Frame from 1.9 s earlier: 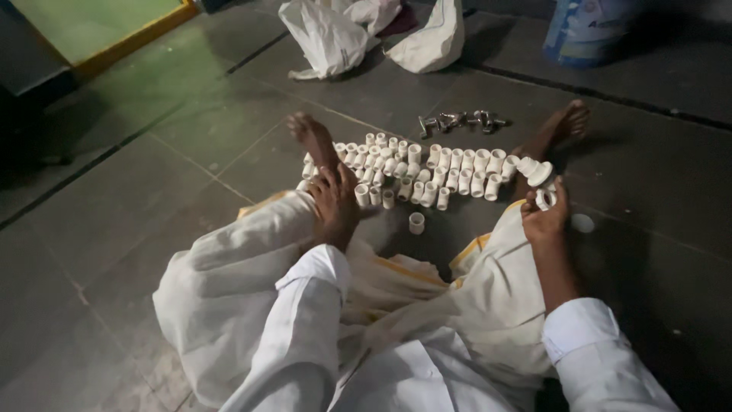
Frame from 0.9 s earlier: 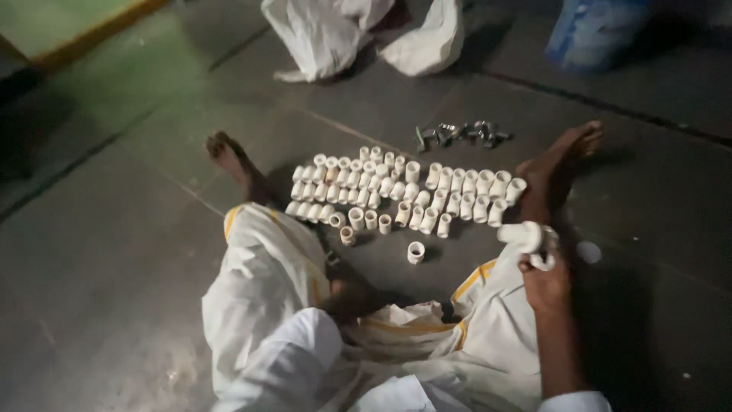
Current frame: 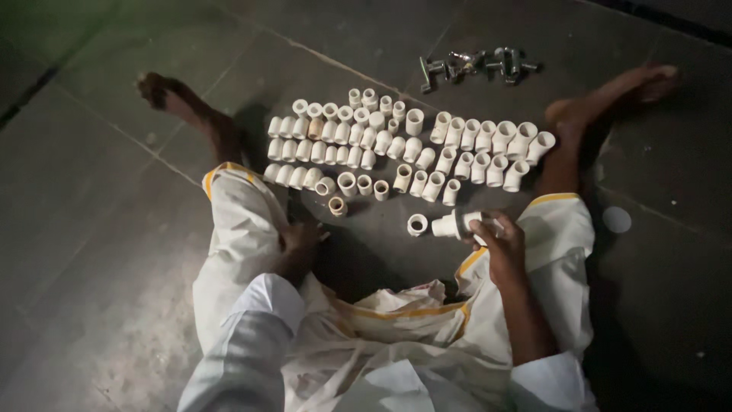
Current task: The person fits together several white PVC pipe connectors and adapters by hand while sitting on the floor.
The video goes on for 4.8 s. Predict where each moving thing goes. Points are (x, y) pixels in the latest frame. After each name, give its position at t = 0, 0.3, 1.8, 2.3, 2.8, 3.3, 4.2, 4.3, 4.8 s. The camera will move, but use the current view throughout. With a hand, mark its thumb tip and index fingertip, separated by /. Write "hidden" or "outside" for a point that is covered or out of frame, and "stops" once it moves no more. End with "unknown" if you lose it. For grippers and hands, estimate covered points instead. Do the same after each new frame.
white PVC tank connector with dark washer: (455, 225) (454, 222) (452, 224) (450, 225) (430, 219) (427, 212) (422, 224) stops
white PVC lock nut: (489, 231) (486, 229) (483, 234) (480, 231) (459, 217) (463, 199) (447, 216) (447, 219) (449, 228)
small metal pipe clamp: (323, 232) hidden (377, 214) stops
left hand: (315, 227)/(315, 228) (323, 230)/(324, 231) (371, 205)/(361, 190) (346, 257)/(345, 250) (426, 243)/(413, 199) (426, 233)/(418, 199) (427, 241)/(426, 210) stops
right hand: (475, 224)/(477, 216) (472, 223)/(475, 213) (472, 224)/(475, 215) (468, 225)/(472, 217) (439, 221)/(442, 212) (480, 192)/(466, 180) (459, 215)/(446, 198) (457, 219)/(445, 202) (451, 240)/(449, 217)

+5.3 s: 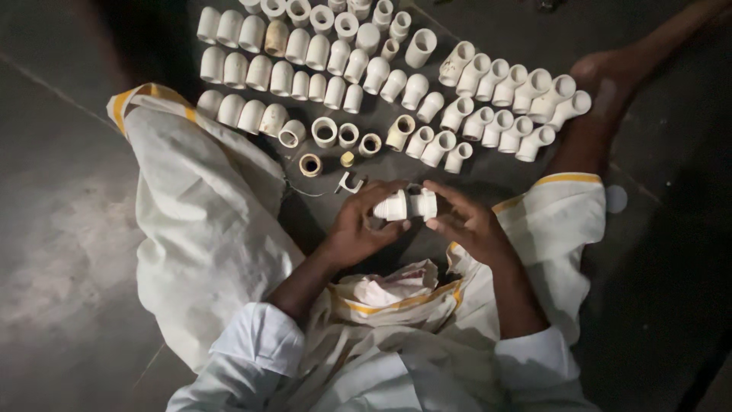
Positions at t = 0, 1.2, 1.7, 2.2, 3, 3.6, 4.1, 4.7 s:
left hand: (405, 227)/(408, 186) (405, 231)/(411, 191) (398, 221)/(403, 189) (398, 218)/(401, 192) (402, 221)/(405, 191) (396, 212)/(399, 184) stops
right hand: (433, 227)/(431, 187) (436, 218)/(430, 193) (459, 203)/(453, 181) (449, 212)/(447, 187) (434, 216)/(435, 190) (433, 230)/(450, 181) (440, 216)/(450, 185) (425, 230)/(439, 194)

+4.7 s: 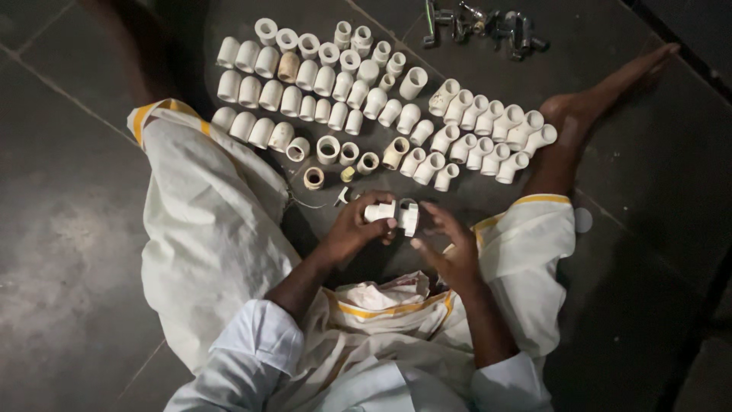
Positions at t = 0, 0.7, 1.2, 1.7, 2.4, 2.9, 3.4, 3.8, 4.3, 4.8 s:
white PVC tank connector with dark washer: (385, 213) (388, 214) (394, 215) (386, 212) (391, 220) (404, 225) (406, 219) (409, 211) stops
white PVC lock nut: (411, 220) (410, 220) (414, 222) (406, 217) (413, 223) (428, 227) (431, 223) (433, 215) (430, 220) (427, 215)
left hand: (392, 224)/(394, 202) (393, 224)/(398, 206) (397, 225)/(398, 204) (391, 222)/(392, 200) (399, 229)/(397, 199) (237, 192)/(222, 171) (267, 196)/(255, 179) (408, 216)/(405, 198) (402, 216)/(406, 207) (400, 212)/(403, 203)
right hand: (417, 241)/(429, 207) (411, 239)/(422, 203) (413, 240)/(424, 205) (430, 222)/(436, 199) (411, 243)/(418, 208) (428, 244)/(433, 211) (431, 241)/(435, 208) (430, 233)/(437, 199) (448, 219)/(448, 197) (447, 229)/(453, 195)

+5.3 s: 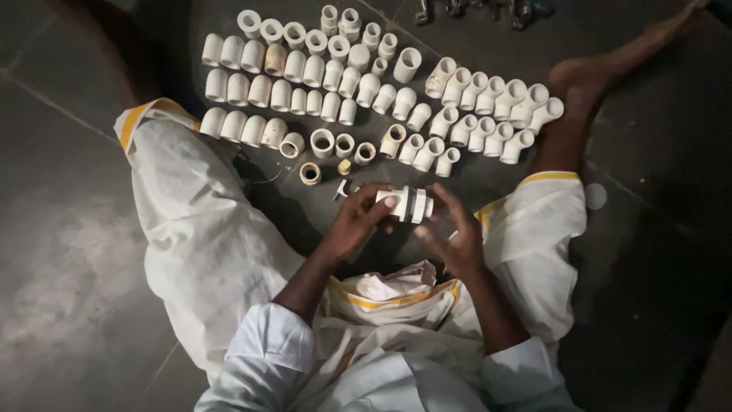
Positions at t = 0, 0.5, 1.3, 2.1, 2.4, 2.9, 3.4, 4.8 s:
white PVC tank connector with dark washer: (400, 204) (402, 205) (400, 207) (401, 206) (401, 207) (401, 209) (403, 210) (373, 195)
white PVC lock nut: (419, 206) (420, 208) (418, 208) (417, 208) (418, 208) (417, 210) (418, 212) (389, 194)
left hand: (391, 202)/(396, 194) (393, 200)/(400, 194) (391, 202)/(399, 197) (392, 203)/(400, 198) (393, 204)/(401, 198) (392, 206)/(399, 199) (395, 207)/(402, 200) (363, 195)/(368, 187)
right hand: (426, 223)/(440, 185) (414, 230)/(432, 188) (417, 231)/(435, 190) (415, 236)/(430, 192) (416, 233)/(434, 189) (416, 229)/(426, 191) (414, 233)/(426, 194) (404, 229)/(415, 201)

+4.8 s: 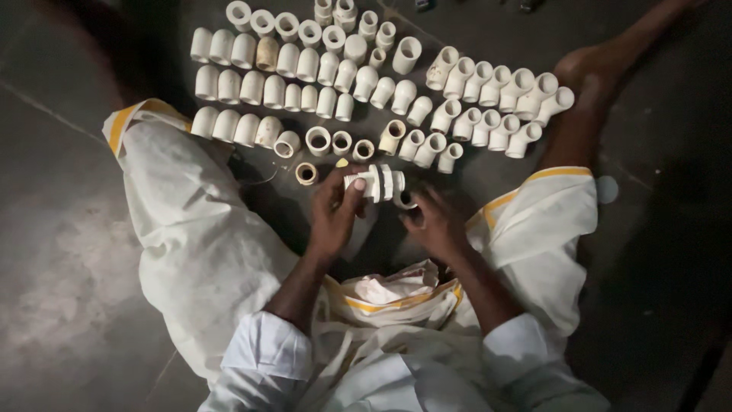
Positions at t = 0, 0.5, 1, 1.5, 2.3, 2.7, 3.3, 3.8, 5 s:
white PVC tank connector with dark washer: (371, 183) (382, 190) (377, 195) (384, 201) (382, 200) (384, 197) (386, 200) (385, 194) (380, 196)
white PVC lock nut: (387, 182) (401, 190) (387, 193) (394, 201) (397, 199) (398, 197) (401, 200) (397, 195) (393, 197)
white PVC female threaded adapter: (406, 199) (420, 190) (433, 194) (437, 190) (424, 196) (424, 195) (424, 201) (425, 194) (418, 196)
left hand: (359, 183)/(365, 174) (380, 201)/(375, 181) (363, 199)/(370, 189) (366, 196)/(385, 194) (380, 204)/(380, 188) (382, 207)/(383, 183) (384, 210)/(385, 187) (382, 206)/(382, 184) (378, 202)/(381, 186)
right hand: (403, 217)/(414, 187) (413, 205)/(424, 178) (456, 191)/(434, 178) (461, 184)/(442, 180) (435, 200)/(439, 179) (435, 195)/(430, 180) (432, 189)/(427, 192) (438, 197)/(432, 176) (433, 200)/(428, 184)

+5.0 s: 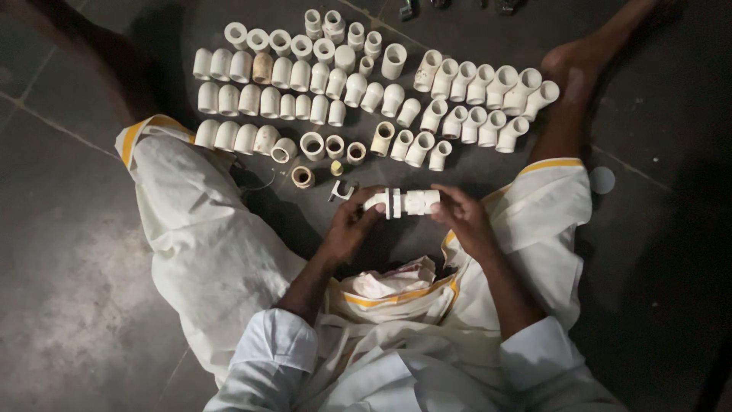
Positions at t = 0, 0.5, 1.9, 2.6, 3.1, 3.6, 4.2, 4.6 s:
left hand: (382, 208)/(385, 192) (384, 208)/(385, 191) (370, 196)/(373, 184) (368, 192)/(370, 179) stops
right hand: (438, 204)/(433, 189) (438, 205)/(436, 203) (432, 214)/(433, 189) (431, 216)/(433, 189) (434, 210)/(432, 190) (430, 211)/(432, 186) stops

